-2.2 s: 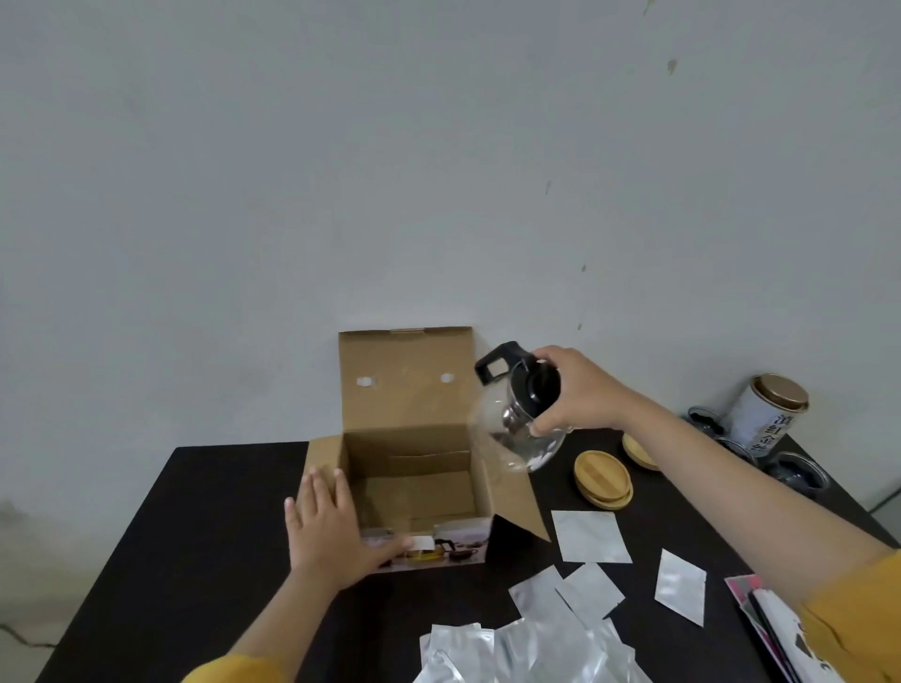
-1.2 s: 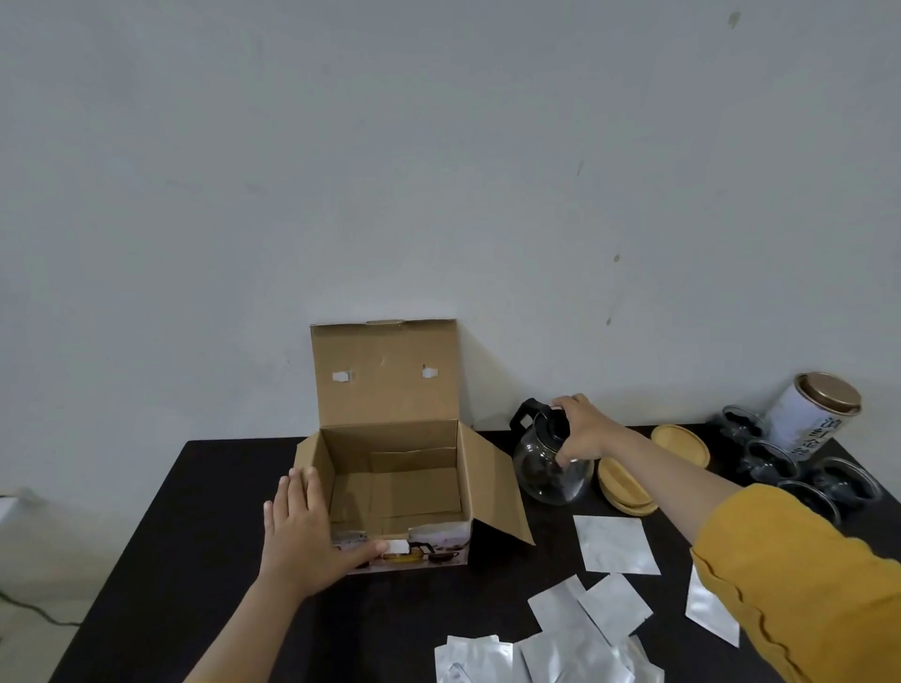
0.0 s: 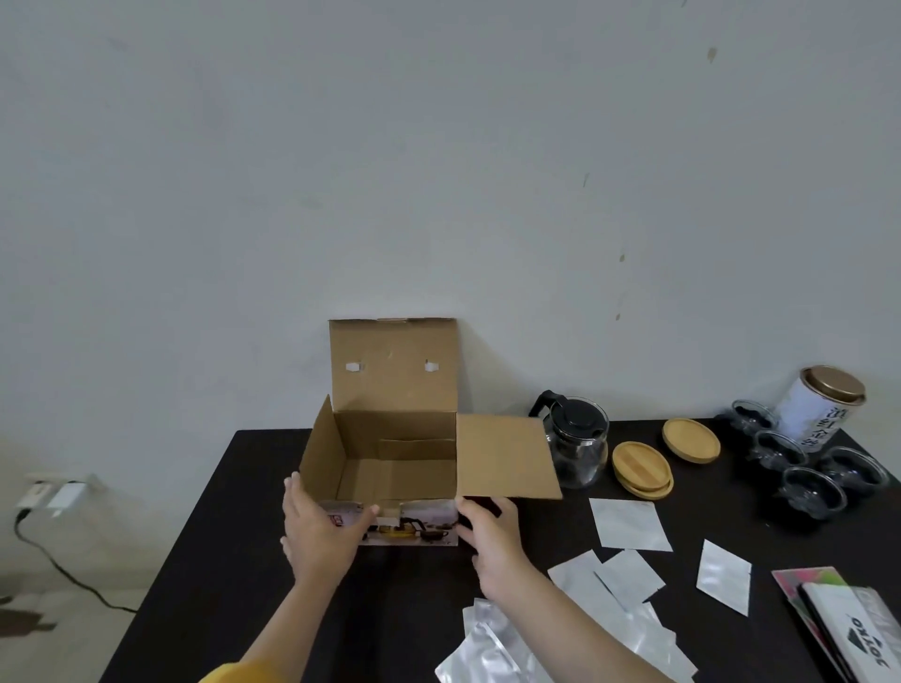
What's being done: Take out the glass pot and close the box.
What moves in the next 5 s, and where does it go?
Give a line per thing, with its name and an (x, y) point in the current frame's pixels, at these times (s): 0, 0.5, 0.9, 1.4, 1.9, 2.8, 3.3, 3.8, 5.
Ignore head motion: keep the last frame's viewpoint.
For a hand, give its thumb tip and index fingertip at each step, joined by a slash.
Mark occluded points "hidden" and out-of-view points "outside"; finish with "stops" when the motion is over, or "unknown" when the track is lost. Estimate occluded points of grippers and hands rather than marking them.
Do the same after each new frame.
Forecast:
red cardboard box: (397, 482) (385, 485) (376, 470) (376, 462) (368, 470) (378, 463) (379, 464) (383, 462) (392, 462)
left hand: (378, 509)/(297, 472) (379, 525)/(328, 468) (377, 526)/(328, 472) (377, 526)/(329, 475) (378, 532)/(297, 477) (380, 524)/(299, 480) (383, 521)/(301, 479) (387, 523)/(307, 482) (380, 502)/(344, 474)
right hand: (453, 501)/(473, 491) (420, 518)/(443, 465) (417, 392)/(444, 364) (411, 356)/(421, 334) (407, 458)/(409, 444) (405, 485)/(405, 482) (405, 482)/(405, 481) (408, 483)/(409, 482) (408, 512)/(408, 507)

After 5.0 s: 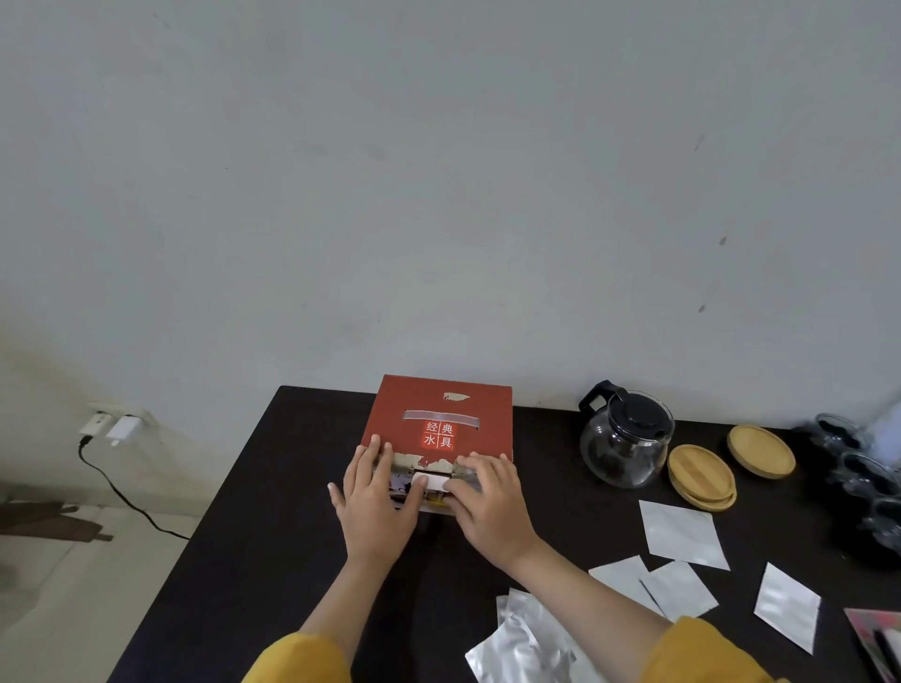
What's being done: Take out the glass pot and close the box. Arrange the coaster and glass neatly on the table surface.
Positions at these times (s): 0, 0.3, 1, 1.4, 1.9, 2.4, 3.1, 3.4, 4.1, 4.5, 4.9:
red cardboard box: (438, 441) (438, 441) (439, 440) (451, 437) (518, 414) stops
round wooden coaster: (701, 473) (701, 473) (701, 473) (701, 473) (701, 473) (701, 473) (713, 465) (733, 468) (826, 495) (830, 487) (830, 487)
round wooden coaster: (762, 449) (762, 449) (762, 449) (762, 449) (762, 449) (762, 449) (762, 449) (762, 449) (762, 449) (753, 443) (720, 421)
left hand: (422, 480)/(387, 446) (423, 472)/(387, 445) (425, 465)/(384, 433) (444, 455)/(385, 433) (517, 430)/(454, 406) (574, 483)/(502, 452) (680, 544)/(549, 498) (681, 541)/(550, 497) (664, 545)/(549, 496) (576, 497)/(510, 486) (566, 498)/(505, 489)
right hand: (450, 494)/(450, 488) (450, 482)/(448, 480) (442, 474)/(456, 451) (460, 465)/(519, 432) (533, 436)/(573, 401) (604, 486)/(616, 452) (683, 491)/(698, 438) (698, 491)/(722, 444) (754, 480)/(783, 454) (726, 452)/(757, 424) (690, 426)/(729, 398)

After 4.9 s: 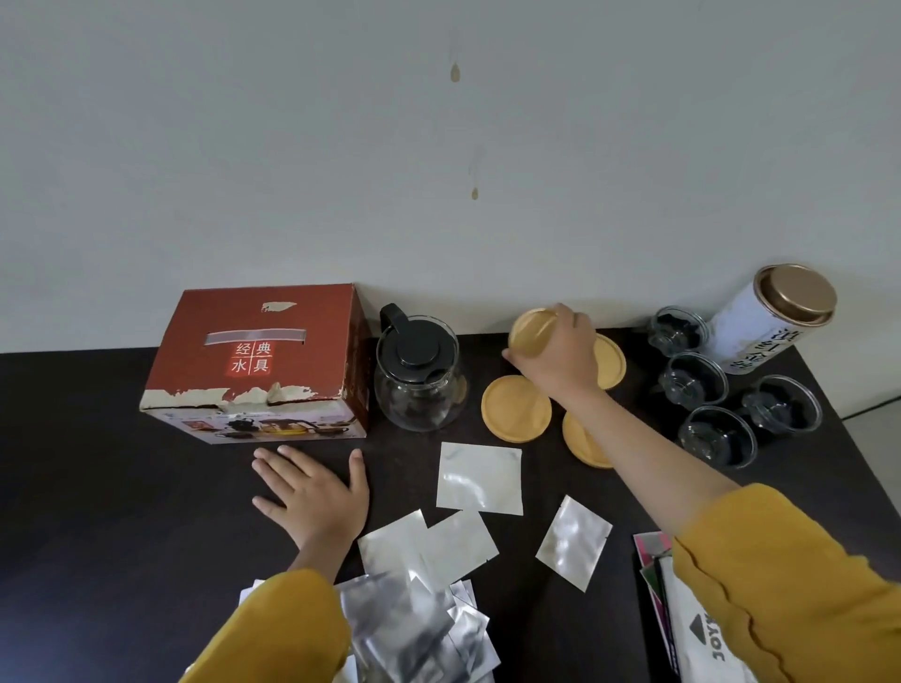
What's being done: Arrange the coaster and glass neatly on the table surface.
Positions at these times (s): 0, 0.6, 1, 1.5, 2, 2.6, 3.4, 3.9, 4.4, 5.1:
round wooden coaster: (539, 337) (506, 358) stops
glass cup with black handle: (676, 331) (676, 331) (676, 331) (672, 330) (597, 326) (505, 351) stops
glass cup with black handle: (693, 380) (693, 380) (693, 380) (693, 380) (693, 380) (693, 380) (691, 378) (670, 359) (599, 346) (603, 349)
right hand: (504, 348)/(557, 304) (473, 369)/(514, 332) (548, 376)/(573, 343) (649, 347)/(681, 319) (580, 345)/(617, 296) (491, 376)/(522, 318) (647, 392)/(700, 363) (637, 379)/(684, 340) (581, 366)/(617, 315) (687, 445)/(756, 435)

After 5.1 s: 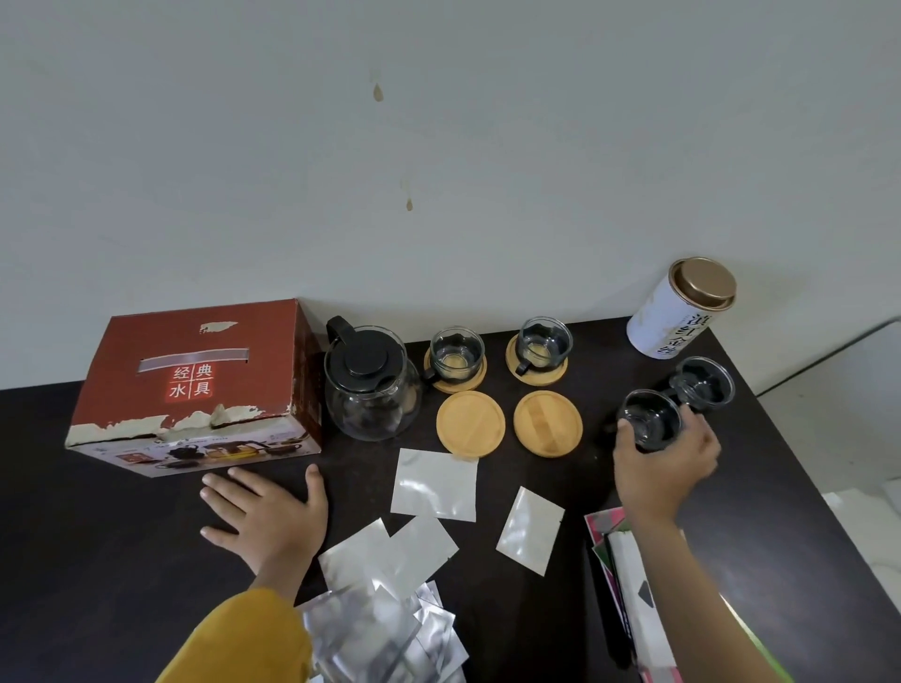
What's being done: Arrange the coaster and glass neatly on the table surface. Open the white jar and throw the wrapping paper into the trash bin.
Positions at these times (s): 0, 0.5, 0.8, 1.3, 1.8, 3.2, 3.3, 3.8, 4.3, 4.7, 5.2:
glass cup with black handle: (649, 421) (644, 421) (562, 423) (477, 416) stops
glass cup with black handle: (701, 384) (701, 384) (701, 384) (701, 384) (701, 384) (554, 414) stops
white tea jar: (674, 313) (674, 313) (674, 313) (674, 313) (674, 313) (674, 313) (674, 313) (674, 313) (695, 314) (673, 309) (654, 317)
round bronze jar lid: (704, 282) (704, 282) (704, 282) (704, 282) (704, 282) (704, 282) (704, 282) (704, 282) (704, 282) (700, 278) (741, 309)
left hand: (312, 471)/(231, 478) (311, 472)/(230, 478) (311, 472)/(231, 478) (312, 472)/(232, 478) (311, 472)/(231, 478) (311, 472)/(231, 478) (311, 472)/(231, 478) (305, 480)/(262, 473) (654, 377)/(614, 335) (711, 337)/(653, 287) (687, 333)/(645, 287)
right hand: (621, 426)/(678, 410) (612, 412)/(665, 418) (532, 423)/(582, 414) (443, 425)/(498, 404) (582, 393)/(620, 396) (523, 416)/(573, 410) (522, 416)/(572, 409) (548, 416)/(601, 409) (697, 313)/(720, 298) (682, 280)/(729, 247) (729, 303)/(764, 292)

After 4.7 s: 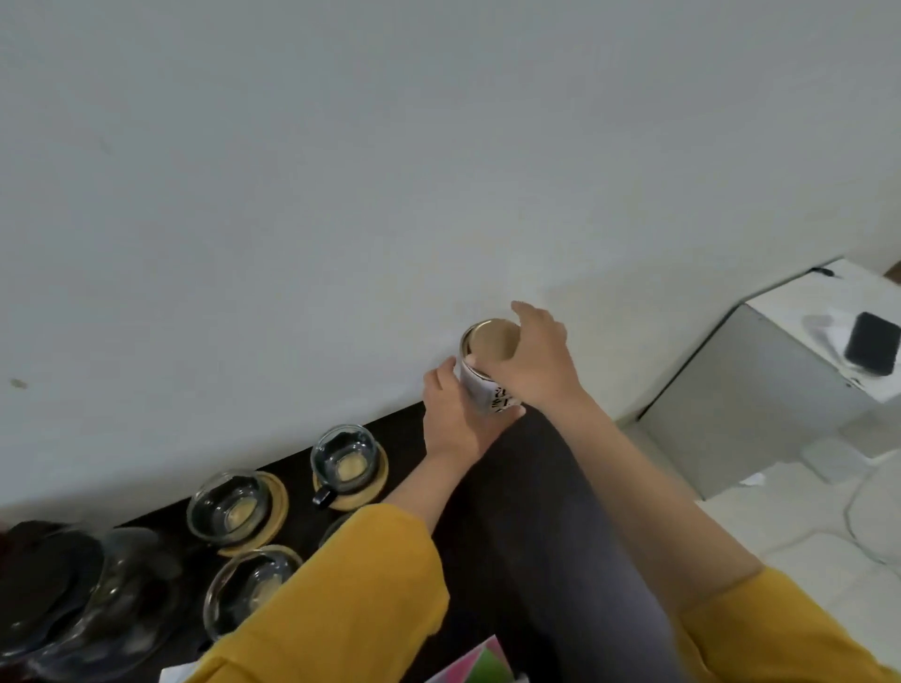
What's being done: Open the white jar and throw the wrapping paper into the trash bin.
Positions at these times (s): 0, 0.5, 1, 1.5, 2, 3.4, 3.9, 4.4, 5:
white tea jar: (486, 377) (466, 393) (426, 406) stops
round bronze jar lid: (493, 344) (527, 379) (459, 498) (460, 512) (448, 527) stops
left hand: (524, 406)/(458, 358) (494, 410)/(445, 363) (448, 432)/(403, 375) (432, 501)/(352, 444) outside outside outside outside outside
right hand: (467, 354)/(515, 302) (505, 381)/(547, 354) (433, 523)/(476, 465) (424, 565)/(467, 498) outside outside outside outside outside

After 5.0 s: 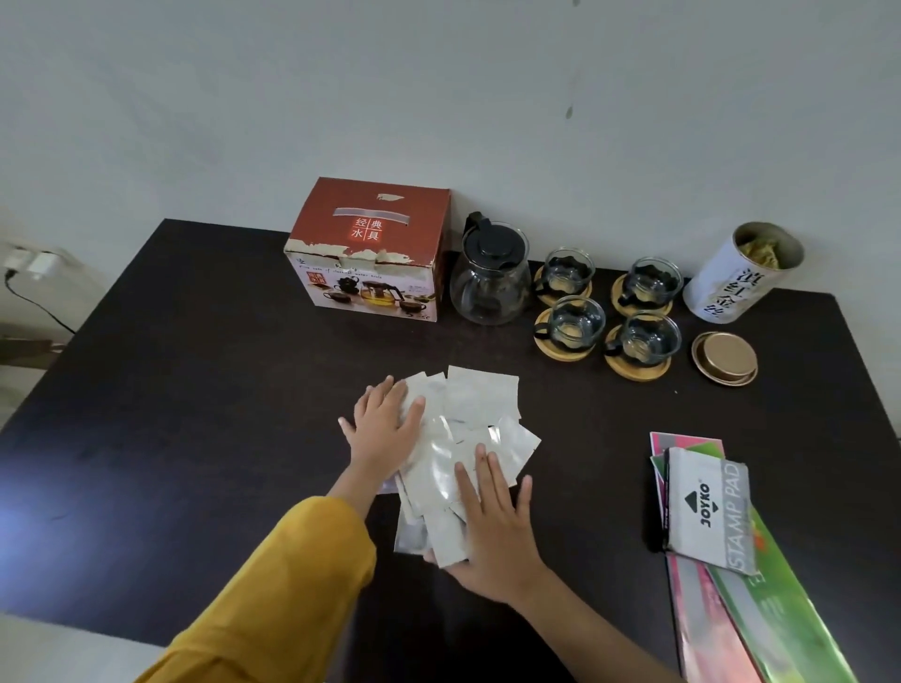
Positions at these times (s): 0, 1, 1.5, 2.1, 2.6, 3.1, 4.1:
pile of silver foil wrappers: (450, 458) (431, 441) (428, 437) (421, 435) (421, 438) (418, 453) (435, 468)
left hand: (417, 397)/(407, 380) (454, 499)/(398, 437) (429, 463)/(370, 429) (457, 492)/(395, 427) (452, 487)/(370, 434) (432, 474)/(368, 437) (417, 479)/(397, 461)
right hand: (423, 559)/(461, 477) (461, 413)/(470, 384) (456, 426)/(475, 394) (443, 380)/(452, 357) (431, 404)/(437, 357) (424, 418)/(430, 375) (434, 468)/(477, 426)

